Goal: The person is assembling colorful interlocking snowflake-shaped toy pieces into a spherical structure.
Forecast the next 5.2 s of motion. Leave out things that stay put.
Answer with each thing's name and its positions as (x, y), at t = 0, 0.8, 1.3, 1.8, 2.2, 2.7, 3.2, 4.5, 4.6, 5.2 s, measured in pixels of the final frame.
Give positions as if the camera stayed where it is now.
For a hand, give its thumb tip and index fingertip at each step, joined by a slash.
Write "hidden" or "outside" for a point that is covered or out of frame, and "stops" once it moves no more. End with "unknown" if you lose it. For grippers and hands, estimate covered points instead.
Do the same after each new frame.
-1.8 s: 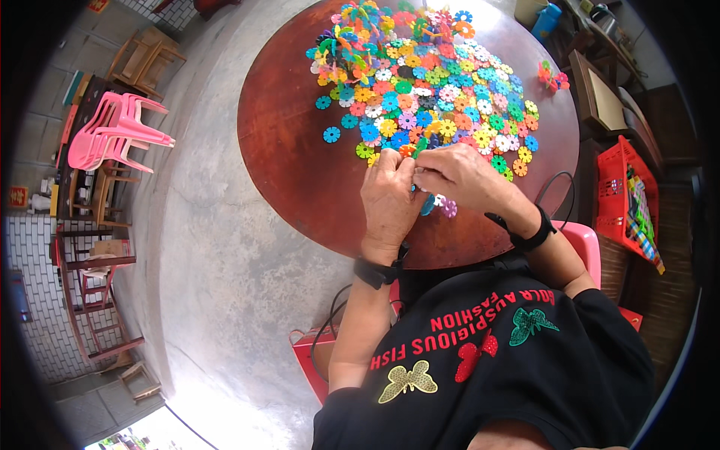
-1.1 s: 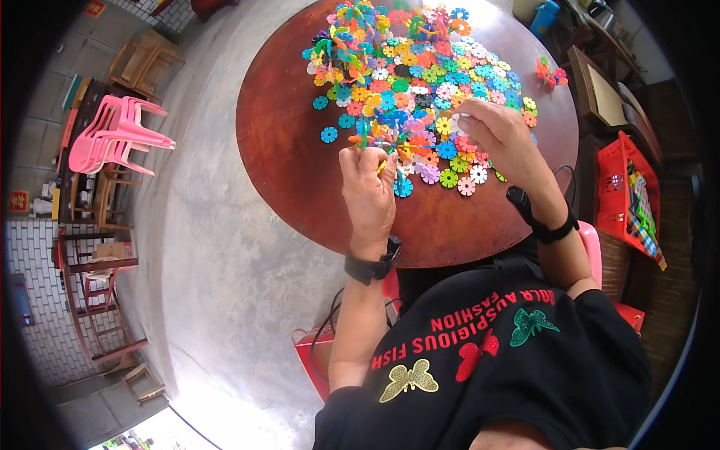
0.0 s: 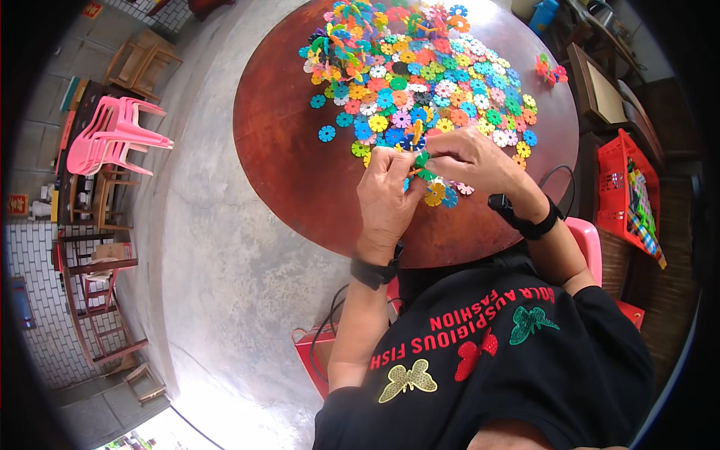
multicolored snowflake-piece ball structure: (423, 166) (403, 155) (423, 163) (419, 161) (392, 161) (402, 177) (429, 202) (405, 188) (402, 184) (436, 190)
left hand: (422, 173)/(412, 155) (402, 157)/(394, 151) (428, 170)/(424, 158) (434, 170)/(421, 145) (396, 154)/(390, 155) (356, 151)/(376, 141) (397, 147)/(426, 160) (364, 146)/(404, 145) (362, 141)/(406, 140) (409, 151)/(424, 145)
right hand: (432, 163)/(446, 161) (465, 101)/(473, 99) (425, 120)/(442, 136) (423, 164)/(436, 164) (576, 139)/(569, 145) (453, 121)/(460, 114) (413, 152)/(434, 151) (452, 96)/(454, 101) (444, 109)/(444, 106) (416, 143)/(430, 145)

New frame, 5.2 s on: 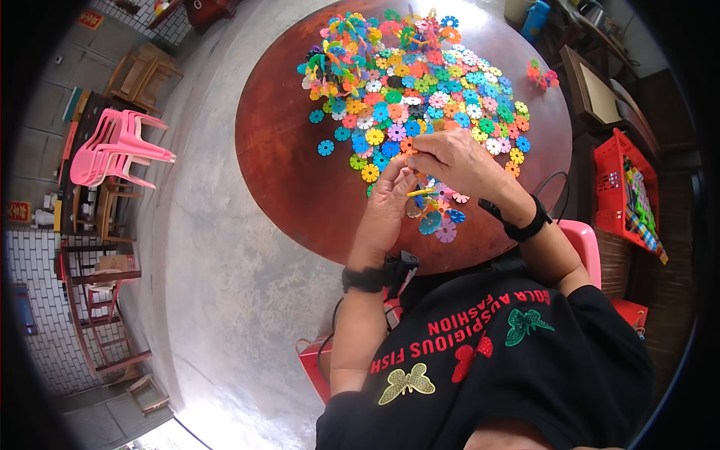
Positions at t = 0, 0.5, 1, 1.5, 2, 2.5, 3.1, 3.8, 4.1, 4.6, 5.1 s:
multicolored snowflake-piece ball structure: (432, 200) (417, 216) (406, 203) (423, 205) (417, 217) (407, 219) (412, 212) (411, 210) (419, 211) (429, 215) (407, 208)
left hand: (405, 164)/(420, 157) (398, 173)/(414, 168) (375, 164)/(401, 160) (397, 162)/(415, 156) (396, 174)/(411, 163) (394, 174)/(409, 177) (387, 167)/(404, 169) (387, 170)/(402, 166) (388, 157)/(409, 153) (416, 178)/(426, 160) (399, 170)/(419, 167)
right hand: (411, 156)/(425, 158) (447, 90)/(451, 105) (438, 112)/(454, 110) (405, 153)/(420, 152) (398, 162)/(414, 162) (437, 84)/(445, 88) (404, 143)/(416, 137) (412, 172)/(426, 162) (406, 167)/(415, 157) (410, 166)/(426, 165) (436, 104)/(436, 102)

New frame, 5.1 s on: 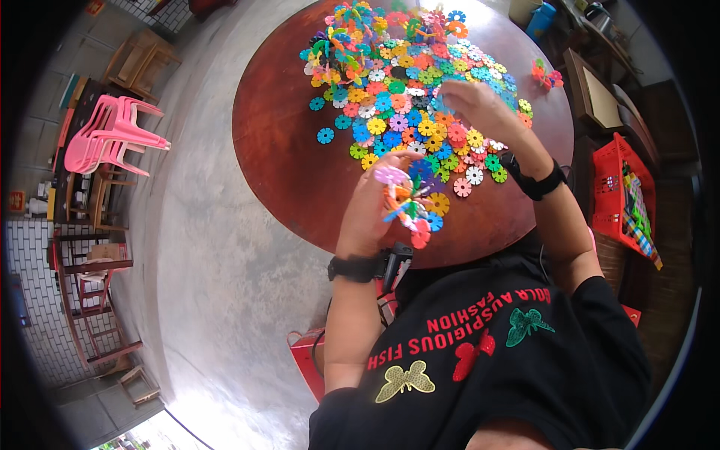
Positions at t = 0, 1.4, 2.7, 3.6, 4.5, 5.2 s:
multicolored snowflake-piece ball structure: (409, 199) (429, 208) (418, 196) (398, 193) (419, 197) (405, 191)
white snowflake piece: hidden hidden hidden (404, 168) hidden (432, 180)
left hand: (403, 160)/(423, 157) (420, 174)/(430, 161) (390, 146)/(408, 141) (368, 148)/(405, 152) (410, 157)/(421, 146) (389, 155)/(416, 152)
right hand: (443, 95)/(442, 94) (419, 157)/(427, 156) (400, 151)/(418, 149) (442, 111)/(446, 106) (409, 148)/(420, 146) (540, 42)/(525, 55)

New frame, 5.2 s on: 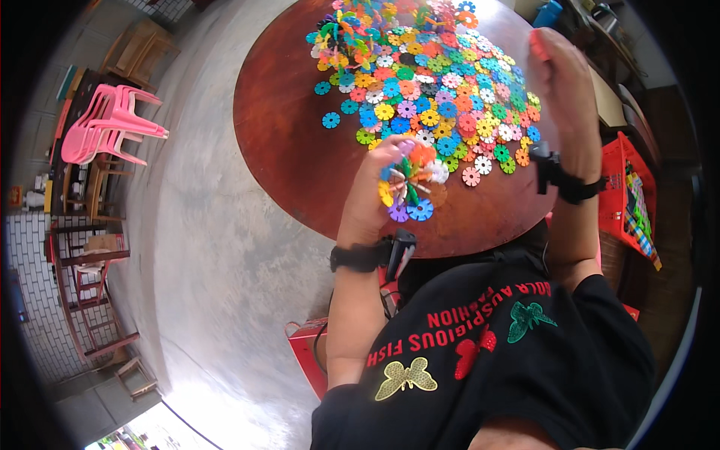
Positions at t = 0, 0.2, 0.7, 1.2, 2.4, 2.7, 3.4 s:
multicolored snowflake-piece ball structure: (409, 180) (392, 171) (369, 149) (354, 154) (396, 164) (436, 184) (414, 175)
white snowflake piece: (436, 170) (420, 151) (383, 124) (360, 131) (414, 139) (472, 110) (605, 62)
left hand: (394, 144)/(420, 141) (348, 134)/(390, 118) (331, 141)/(356, 119) (310, 149)/(338, 126) (359, 136)/(393, 123) (413, 150)/(433, 139) (392, 139)/(411, 138)
right hand: (545, 36)/(531, 48) (483, 68)/(484, 76) (484, 117)/(476, 82) (484, 135)/(477, 93) (420, 136)/(427, 128) (439, 150)/(445, 143) (622, 56)/(606, 44)

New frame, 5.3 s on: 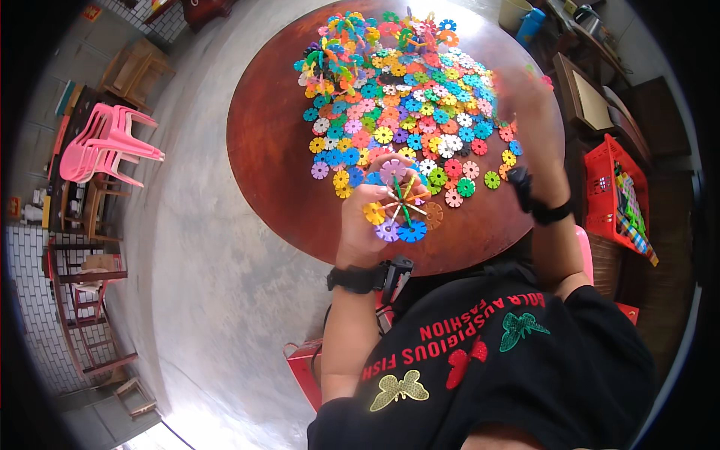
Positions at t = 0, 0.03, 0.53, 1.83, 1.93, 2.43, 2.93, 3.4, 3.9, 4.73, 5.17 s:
multicolored snowflake-piece ball structure: (403, 204) (403, 202) (405, 200) (405, 203) (408, 206) (406, 220) (407, 204) (407, 213) (414, 189) (400, 190) (391, 188)
blue snowflake piece: (412, 231) (412, 229) (408, 227) (402, 229) (405, 232) (393, 245) (401, 229) (399, 238) (392, 201) (372, 179) (377, 181)
left hand: (378, 183)/(404, 155) (378, 180)/(406, 153) (371, 158)/(406, 160) (370, 155)/(414, 168) (372, 159)/(415, 163) (389, 175)/(420, 183) (370, 152)/(420, 176) (361, 155)/(419, 162) (358, 154)/(408, 154) (379, 181)/(395, 158) (364, 167)/(393, 155)
right hand: (488, 95)/(483, 90) (516, 70)/(510, 68) (423, 127)/(428, 122) (417, 147)/(416, 132) (401, 172)/(399, 159) (398, 170)/(409, 165) (438, 127)/(429, 118) (401, 185)/(394, 174) (413, 163)/(412, 157) (405, 155)/(416, 154) (496, 65)/(487, 71)

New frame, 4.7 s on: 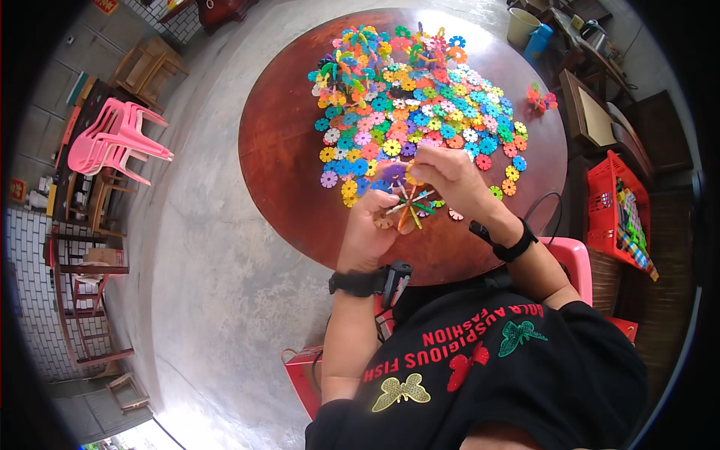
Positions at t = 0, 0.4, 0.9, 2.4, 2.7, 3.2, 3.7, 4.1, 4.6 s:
multicolored snowflake-piece ball structure: (406, 200) (398, 198) (409, 201) (416, 211) (421, 199) (404, 201) (406, 193) (421, 222) (411, 227)
blue snowflake piece: (380, 189) (384, 191) (389, 193) (399, 200) (409, 168) (565, 60) hidden hidden hidden
left hand: (387, 191)/(403, 170) (372, 177)/(401, 166) (365, 165)/(406, 168) (371, 163)/(415, 167) (393, 171)/(406, 162) (416, 189)/(408, 174) (416, 189)/(407, 169) (429, 204)/(432, 191) (421, 202)/(425, 201)
right hand: (412, 167)/(424, 166) (503, 83)/(495, 88) (431, 148)/(430, 139) (405, 189)/(406, 179) (416, 167)/(422, 160) (568, 74)/(555, 68) (426, 152)/(435, 140) (408, 202)/(414, 191) (428, 155)/(435, 149)

